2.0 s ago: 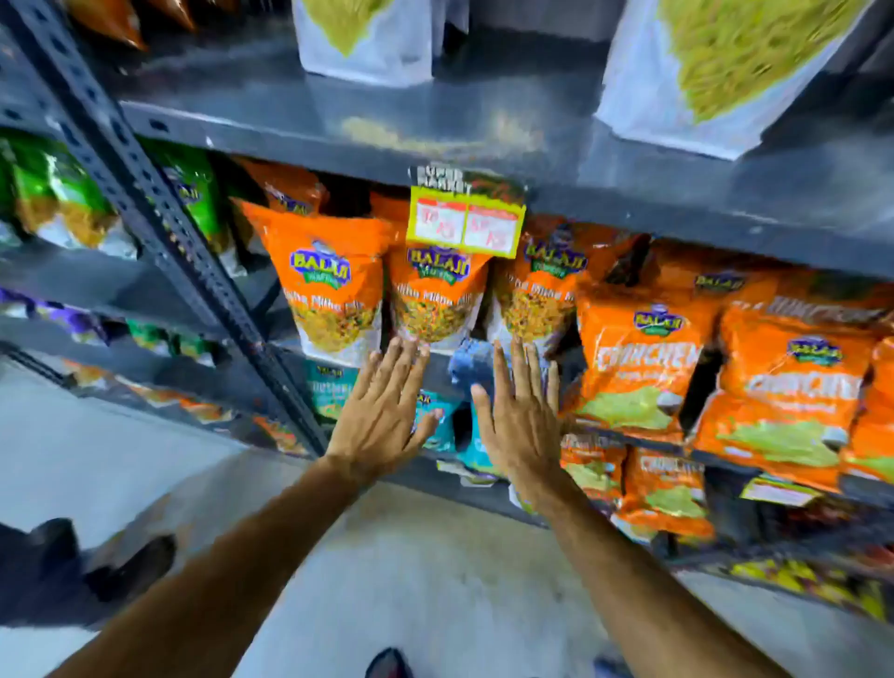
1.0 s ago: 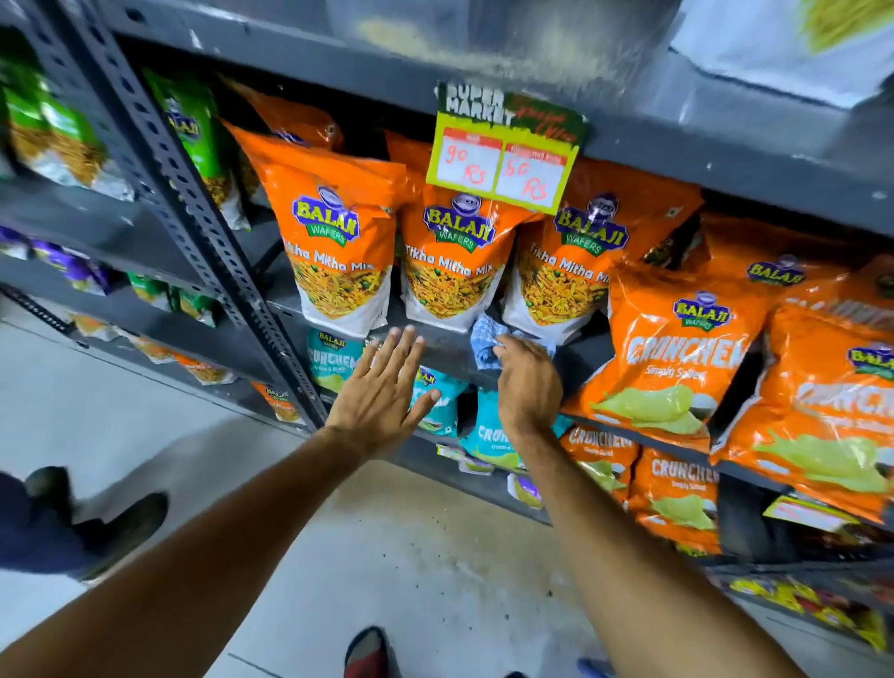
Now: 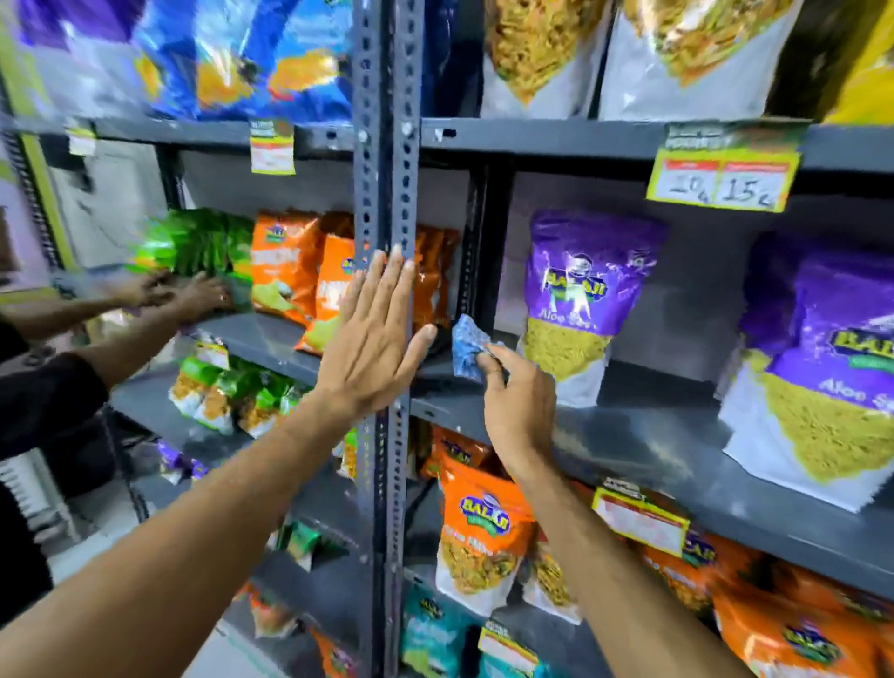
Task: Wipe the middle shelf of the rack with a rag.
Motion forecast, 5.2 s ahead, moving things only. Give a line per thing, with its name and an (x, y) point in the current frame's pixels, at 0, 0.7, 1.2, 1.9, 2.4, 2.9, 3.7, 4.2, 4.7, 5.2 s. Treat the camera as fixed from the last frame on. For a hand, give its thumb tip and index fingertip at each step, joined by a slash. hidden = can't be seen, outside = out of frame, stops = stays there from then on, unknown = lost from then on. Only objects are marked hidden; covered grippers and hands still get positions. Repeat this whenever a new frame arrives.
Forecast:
blue checkered rag: (471, 350) (467, 300) (473, 330) (483, 381) (485, 363) (487, 346) (470, 408) (498, 388) (566, 427) (656, 386)
left hand: (430, 328)/(405, 267) (429, 278)/(405, 229) stops
right hand: (486, 358)/(487, 350) (472, 303)/(478, 310) (465, 335)/(479, 331) (433, 381)/(434, 384) unknown

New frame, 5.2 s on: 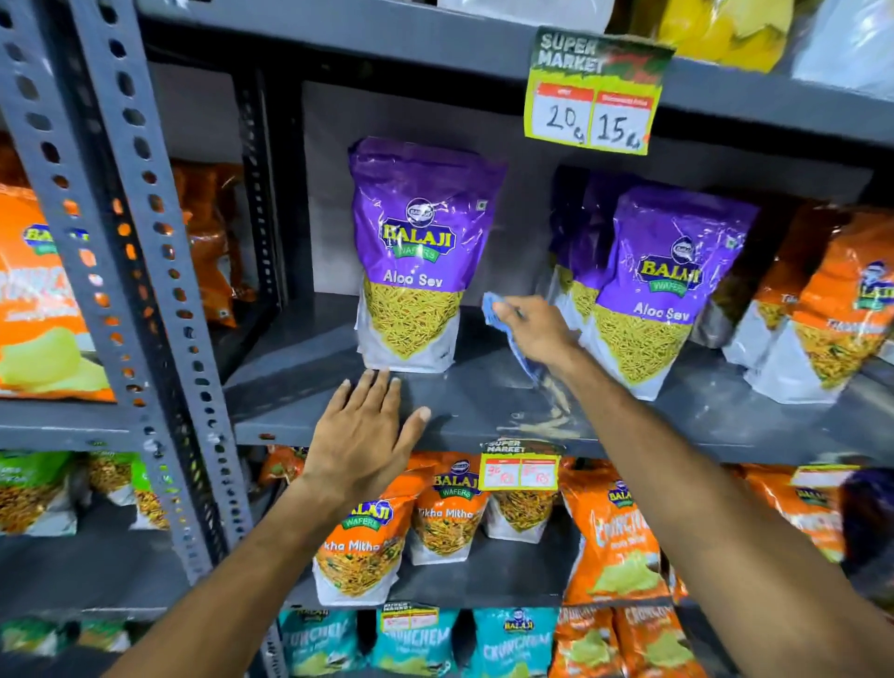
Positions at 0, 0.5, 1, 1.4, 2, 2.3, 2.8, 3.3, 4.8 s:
blue checkered rag: (511, 335) (519, 337) (526, 338) (502, 368) (500, 390) (482, 405) (585, 425) (461, 400) (486, 305)
left hand: (422, 412)/(394, 373) (419, 408)/(395, 372) (420, 409)/(395, 374) (423, 413)/(398, 375) (422, 413)/(397, 376) (413, 415)/(397, 375) (416, 418)/(396, 376) (415, 417)/(394, 375) (460, 422)/(438, 380)
right hand: (499, 312)/(499, 332) (456, 301)/(456, 317) (456, 320)/(460, 311) (471, 351)/(472, 338) (493, 366)/(480, 372) (430, 392)/(422, 371) (552, 414)/(538, 394) (464, 375)/(452, 379) (495, 294)/(503, 299)

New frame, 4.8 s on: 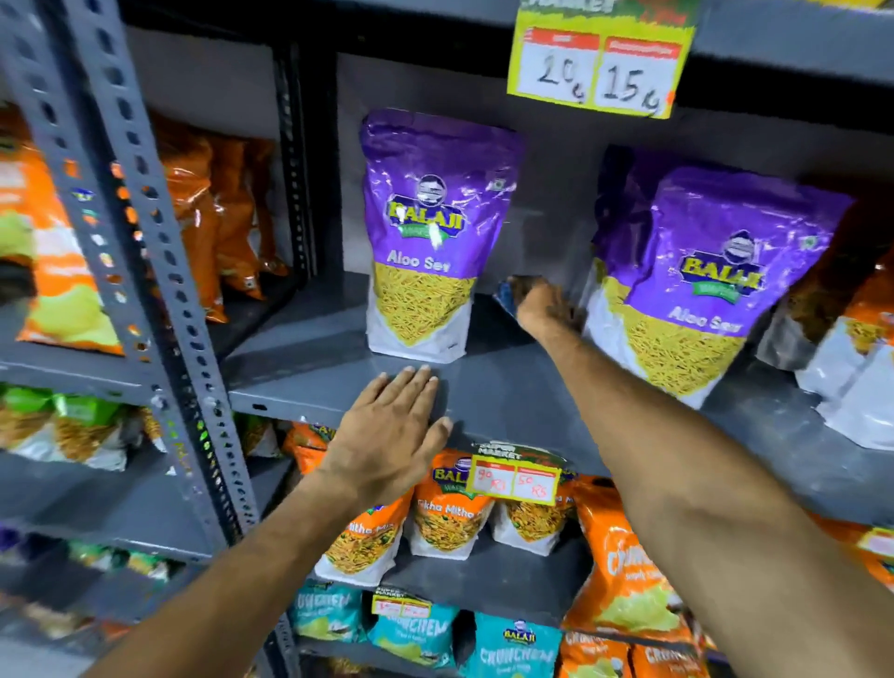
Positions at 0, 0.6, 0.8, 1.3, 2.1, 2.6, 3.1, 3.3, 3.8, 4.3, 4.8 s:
blue checkered rag: (508, 296) (524, 336) (529, 351) (547, 420) (671, 460) (801, 484) (790, 472) (801, 474) (743, 325) (769, 377) (800, 441)
left hand: (446, 418)/(435, 370) (446, 420)/(435, 373) (446, 422)/(434, 375) (446, 426)/(432, 376) (582, 459)/(550, 401) (578, 457)/(546, 403) (618, 462)/(585, 405) (703, 476)/(654, 416) (742, 487)/(671, 423) (726, 484)/(664, 425) (735, 490)/(667, 428)
right hand: (518, 285)/(529, 292) (523, 327)/(527, 331) (523, 338)/(521, 338) (550, 404)/(535, 392) (642, 435)/(628, 424) (728, 447)/(726, 438) (786, 453)/(782, 451) (802, 449)/(796, 452) (766, 316)/(765, 315) (679, 337)/(665, 333) (793, 452)/(759, 439)

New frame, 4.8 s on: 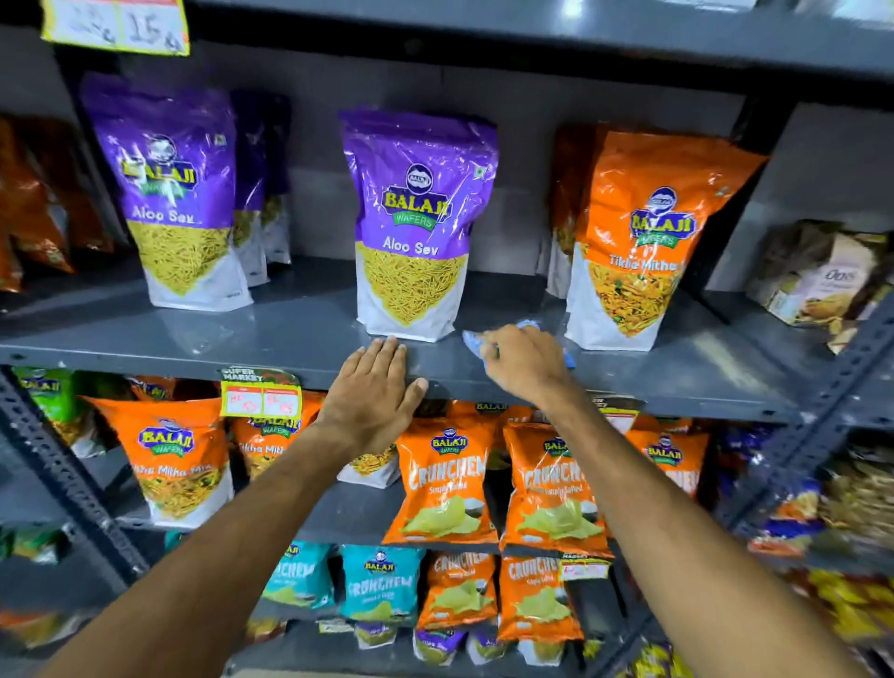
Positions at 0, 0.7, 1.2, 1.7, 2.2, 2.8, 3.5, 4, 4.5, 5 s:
blue checkered rag: (510, 344) (478, 354) (480, 347) (536, 367) (498, 366) (574, 370) (714, 361) (683, 326) (662, 301) (706, 367)
left hand: (421, 382)/(400, 344) (418, 381)/(399, 344) (419, 382)/(399, 345) (417, 384)/(399, 346) (417, 384)/(399, 346) (415, 383)/(396, 350) (677, 400)/(636, 359) (668, 397)/(634, 356) stops
right hand: (494, 352)/(489, 348) (485, 352)/(467, 348) (476, 327)/(466, 326) (546, 361)/(538, 366) (465, 345)/(479, 358) (573, 358)/(573, 356) (723, 344)/(725, 375) (658, 267)/(665, 274) (664, 292)/(664, 296) (733, 370)/(708, 362)

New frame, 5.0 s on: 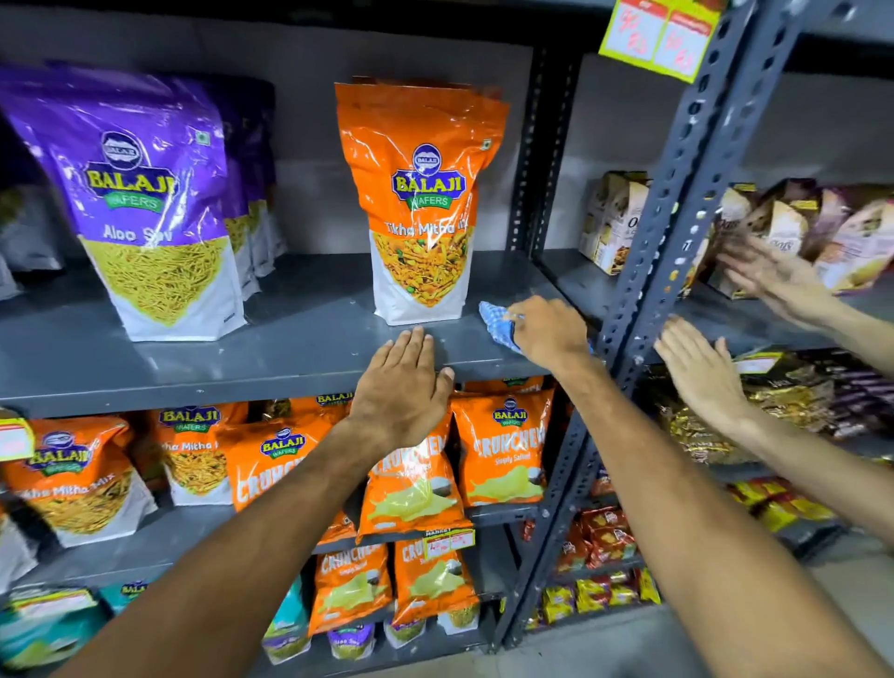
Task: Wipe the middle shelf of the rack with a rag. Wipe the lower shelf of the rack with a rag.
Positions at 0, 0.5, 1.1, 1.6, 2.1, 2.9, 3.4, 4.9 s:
blue checkered rag: (506, 327) (500, 299) (498, 331) (490, 267) (512, 320) (495, 343) (383, 362) (138, 543)
left hand: (446, 368)/(426, 332) (446, 368)/(427, 331) (448, 367)/(428, 330) (444, 368)/(426, 330) (447, 369)/(428, 331) (442, 367)/(424, 331) (223, 435)/(228, 375) (70, 598)/(73, 555)
right hand: (526, 327)/(509, 322) (511, 287)/(500, 297) (510, 315)/(512, 332) (499, 266)/(499, 264) (527, 332)/(524, 328) (511, 340)/(500, 333) (406, 345)/(388, 350) (102, 552)/(146, 520)

